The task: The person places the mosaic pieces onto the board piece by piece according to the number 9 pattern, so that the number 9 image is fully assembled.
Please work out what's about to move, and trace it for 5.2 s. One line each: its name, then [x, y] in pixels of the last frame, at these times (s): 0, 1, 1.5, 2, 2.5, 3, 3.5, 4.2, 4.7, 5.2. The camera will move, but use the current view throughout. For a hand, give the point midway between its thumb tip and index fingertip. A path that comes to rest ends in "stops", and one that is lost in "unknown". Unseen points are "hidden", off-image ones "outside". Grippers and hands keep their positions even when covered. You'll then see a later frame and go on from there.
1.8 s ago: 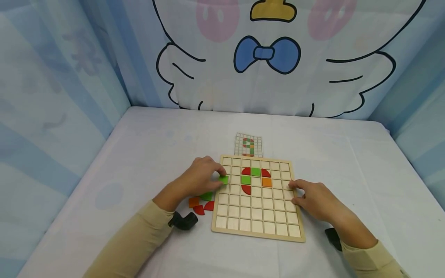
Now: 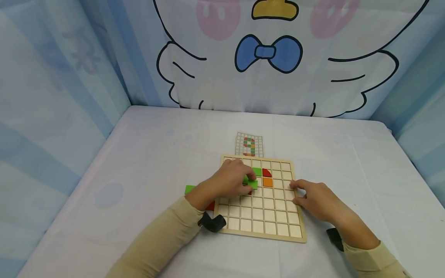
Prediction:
left hand: [255, 185] [260, 190] [260, 191] [259, 191] [258, 190] [259, 190] [259, 190] [251, 185] [243, 182] [231, 179]

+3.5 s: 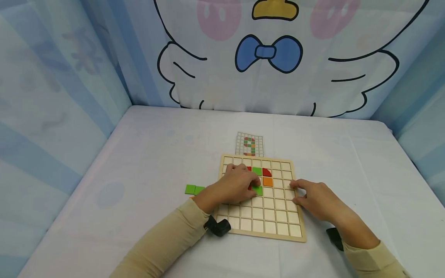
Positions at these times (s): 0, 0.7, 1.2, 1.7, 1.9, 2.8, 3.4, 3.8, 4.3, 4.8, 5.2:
left hand: [259, 190] [252, 184] [243, 182] [232, 178] [226, 177] [208, 177] [196, 183] [194, 186] [193, 187] [193, 187] [196, 184]

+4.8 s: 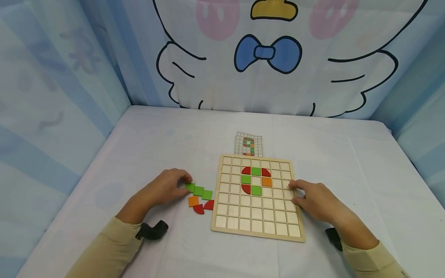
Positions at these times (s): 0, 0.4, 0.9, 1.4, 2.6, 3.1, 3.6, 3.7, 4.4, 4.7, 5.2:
green square tile: [190, 188] [193, 185] [204, 182] [212, 181] [232, 182] [240, 184] [248, 185] [250, 186] [255, 188] [258, 188] [260, 190]
left hand: [192, 187] [195, 184] [206, 182] [215, 181] [234, 182] [242, 183] [251, 185] [253, 186] [257, 187] [260, 188] [262, 189]

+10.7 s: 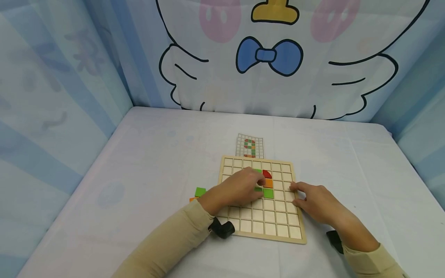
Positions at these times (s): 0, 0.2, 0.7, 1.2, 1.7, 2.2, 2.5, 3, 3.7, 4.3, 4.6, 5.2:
left hand: [264, 189] [260, 187] [244, 180] [231, 177] [222, 179] [215, 180] [212, 182] [208, 184] [206, 187] stops

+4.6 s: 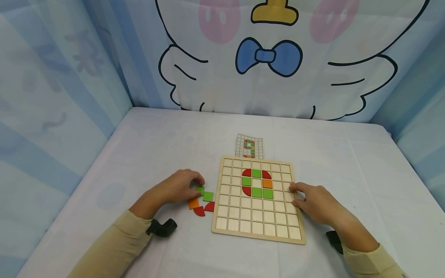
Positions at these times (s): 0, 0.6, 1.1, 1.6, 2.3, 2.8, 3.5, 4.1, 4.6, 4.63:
green square tile: [200, 190] [199, 187] [199, 186] [200, 185] [202, 185] [206, 184] [213, 184] [221, 185] [227, 187] [228, 187]
left hand: [205, 189] [204, 187] [203, 185] [202, 185] [202, 184] [206, 184] [215, 185] [222, 185] [229, 186] [229, 186]

